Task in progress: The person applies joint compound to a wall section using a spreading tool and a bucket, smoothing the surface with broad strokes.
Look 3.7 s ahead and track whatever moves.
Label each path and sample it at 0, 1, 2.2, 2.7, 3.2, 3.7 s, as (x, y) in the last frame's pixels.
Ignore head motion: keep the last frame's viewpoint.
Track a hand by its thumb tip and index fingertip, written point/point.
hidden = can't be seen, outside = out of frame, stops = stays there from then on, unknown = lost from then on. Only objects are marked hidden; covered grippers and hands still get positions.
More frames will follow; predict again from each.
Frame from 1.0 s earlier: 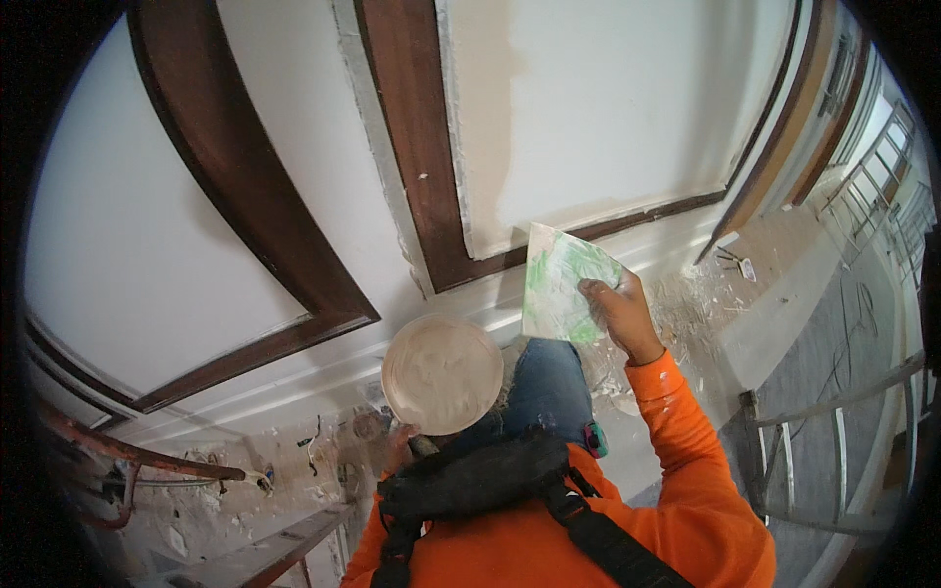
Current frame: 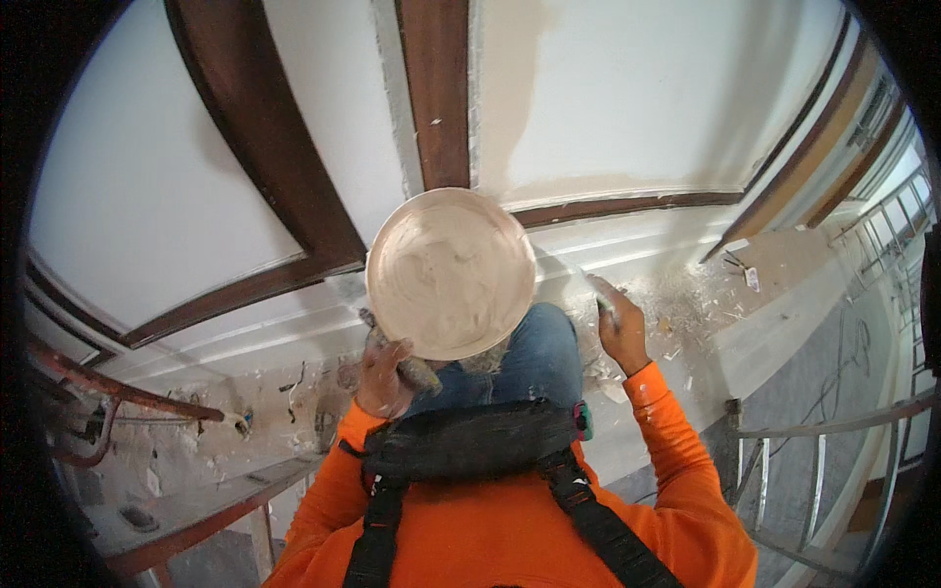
round tub of joint compound: (450, 273) (557, 276) (653, 123) (676, 51) outside outside
green and white flat spreader: (597, 293) (672, 260) (801, 139) outside outside hidden
narrow putty knife: (407, 363) hidden (542, 119) (589, 56) outside outside
left hand: (407, 352)/(407, 315) (460, 334)/(469, 315) (598, 108)/(550, 127) (655, 21)/(584, 83) outside unknown
right hand: (600, 305)/(590, 279) (690, 256)/(689, 241) (796, 122)/(778, 126) outside outside unknown

